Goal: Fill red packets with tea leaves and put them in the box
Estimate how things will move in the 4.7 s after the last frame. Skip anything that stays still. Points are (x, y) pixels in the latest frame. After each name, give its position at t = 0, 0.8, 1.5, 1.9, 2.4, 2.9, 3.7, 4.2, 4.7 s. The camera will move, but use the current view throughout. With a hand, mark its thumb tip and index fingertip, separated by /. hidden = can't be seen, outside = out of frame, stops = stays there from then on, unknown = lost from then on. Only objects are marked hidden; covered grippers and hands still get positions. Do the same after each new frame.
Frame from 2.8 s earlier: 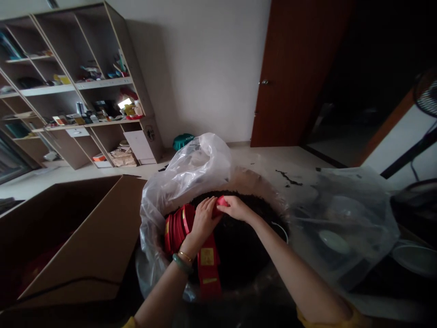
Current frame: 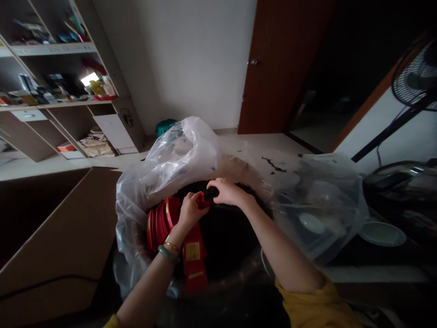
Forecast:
left hand: (207, 206)/(203, 193) (208, 209)/(205, 196) (207, 207)/(201, 197) (205, 209)/(202, 196) (205, 209)/(201, 194) (207, 210)/(200, 201) (204, 206)/(202, 201) (200, 196)/(199, 198) (200, 195)/(198, 197)
right hand: (216, 199)/(206, 190) (212, 201)/(207, 199) (210, 194)/(199, 183) (202, 203)/(198, 186) (203, 195)/(197, 186) (203, 189)/(194, 182) (207, 200)/(196, 189) (201, 192)/(205, 194) (204, 194)/(204, 191)

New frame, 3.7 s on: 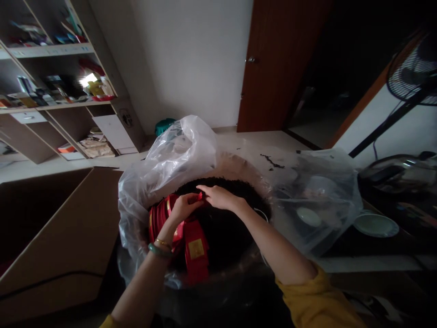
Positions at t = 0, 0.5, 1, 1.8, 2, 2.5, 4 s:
left hand: (204, 202)/(202, 198) (199, 193)/(199, 195) (200, 191)/(198, 194) (200, 193)/(201, 193) (197, 190)/(199, 191) (201, 193)/(202, 193) (211, 199)/(208, 199)
right hand: (206, 197)/(196, 186) (201, 188)/(204, 190) (204, 190)/(203, 187) (205, 197)/(212, 202) (205, 193)/(205, 190) (207, 193)/(214, 201) (205, 193)/(204, 191)

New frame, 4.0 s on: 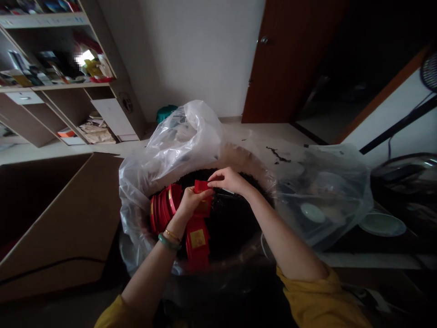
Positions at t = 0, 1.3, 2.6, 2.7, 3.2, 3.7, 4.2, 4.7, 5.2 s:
black handheld heat sealer: (225, 194) (227, 171) (214, 183) (212, 182) (212, 183) (237, 190) hidden hidden hidden
left hand: (214, 190)/(210, 190) (212, 191)/(210, 188) (215, 192)/(212, 190) (216, 192)/(212, 191) (214, 190)/(212, 191) (205, 184)/(206, 186) (207, 188)/(207, 186) (201, 184)/(201, 183) (196, 188)/(198, 185)
right hand: (207, 184)/(206, 182) (225, 182)/(220, 168) (216, 188)/(209, 178) (214, 187)/(207, 182) (214, 188)/(207, 183) (237, 194)/(233, 187) (210, 186)/(210, 184) (209, 185)/(203, 185) (200, 186)/(203, 189)

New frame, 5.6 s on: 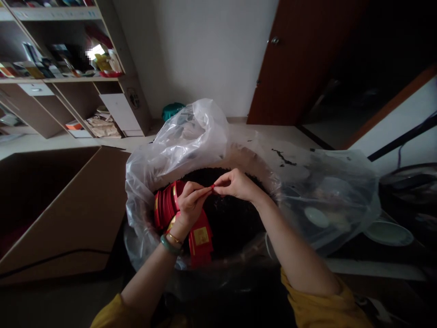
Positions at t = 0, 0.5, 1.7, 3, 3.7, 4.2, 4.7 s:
red tea packet with gold label: (208, 191) (208, 192) (204, 198) (202, 194) (210, 199) (210, 201) (203, 211)
black handheld heat sealer: hidden hidden hidden (237, 191) (223, 182) (223, 184) (214, 194)
left hand: (209, 191)/(212, 189) (204, 183)/(206, 186) (211, 186)/(209, 187) (211, 189)/(208, 188) (220, 195)/(216, 192) (218, 194)/(216, 190) (195, 188)/(199, 183)
right hand: (213, 191)/(211, 191) (210, 191)/(209, 187) (208, 183)/(209, 184) (235, 200)/(234, 190) (223, 189)/(218, 183) (223, 188)/(218, 183) (217, 198)/(212, 190)

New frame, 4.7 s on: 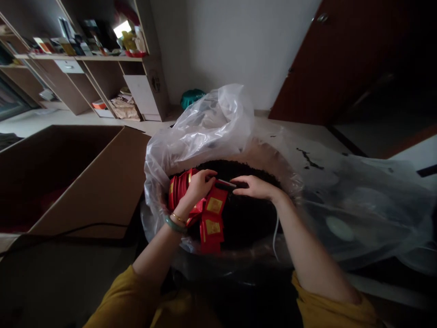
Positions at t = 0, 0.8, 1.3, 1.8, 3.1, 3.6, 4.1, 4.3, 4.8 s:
red tea packet with gold label: (216, 201) (211, 222) stops
black handheld heat sealer: (231, 186) (248, 188) (248, 188) (261, 185) (266, 189) stops
stack of flat red packets: (182, 189) (186, 182) (186, 181) (202, 179) (211, 182) stops
left hand: (211, 177)/(216, 173) (202, 186)/(182, 169) (187, 184)/(184, 171) (220, 186)/(224, 171) (218, 171)/(215, 171) (220, 169)/(216, 166) (220, 171)/(214, 168) (221, 172)/(214, 166) (212, 162)/(211, 163)
right hand: (233, 191)/(228, 182) (243, 192)/(244, 185) (244, 196)/(242, 185) (260, 194)/(257, 183) (227, 188)/(224, 175) stops

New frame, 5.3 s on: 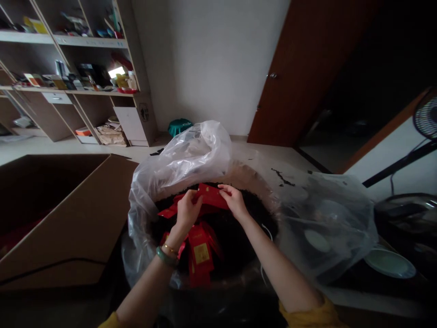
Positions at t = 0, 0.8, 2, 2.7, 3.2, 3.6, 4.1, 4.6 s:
stack of flat red packets: (203, 200) (193, 202) (196, 204) (192, 205) (193, 205) (197, 206) (199, 206) (202, 206)
left hand: (200, 196)/(199, 192) (196, 203)/(193, 203) (192, 202)/(186, 191) (199, 205)/(199, 203) (200, 207)/(203, 204) (197, 208)/(196, 190) (204, 210)/(208, 193) (208, 208)/(210, 194)
right hand: (220, 189)/(215, 185) (210, 198)/(209, 184) (210, 195)/(206, 193) (209, 198)/(202, 186) (209, 196)/(209, 200) (209, 198)/(209, 200) (206, 198)/(207, 199) (209, 195)/(207, 205)

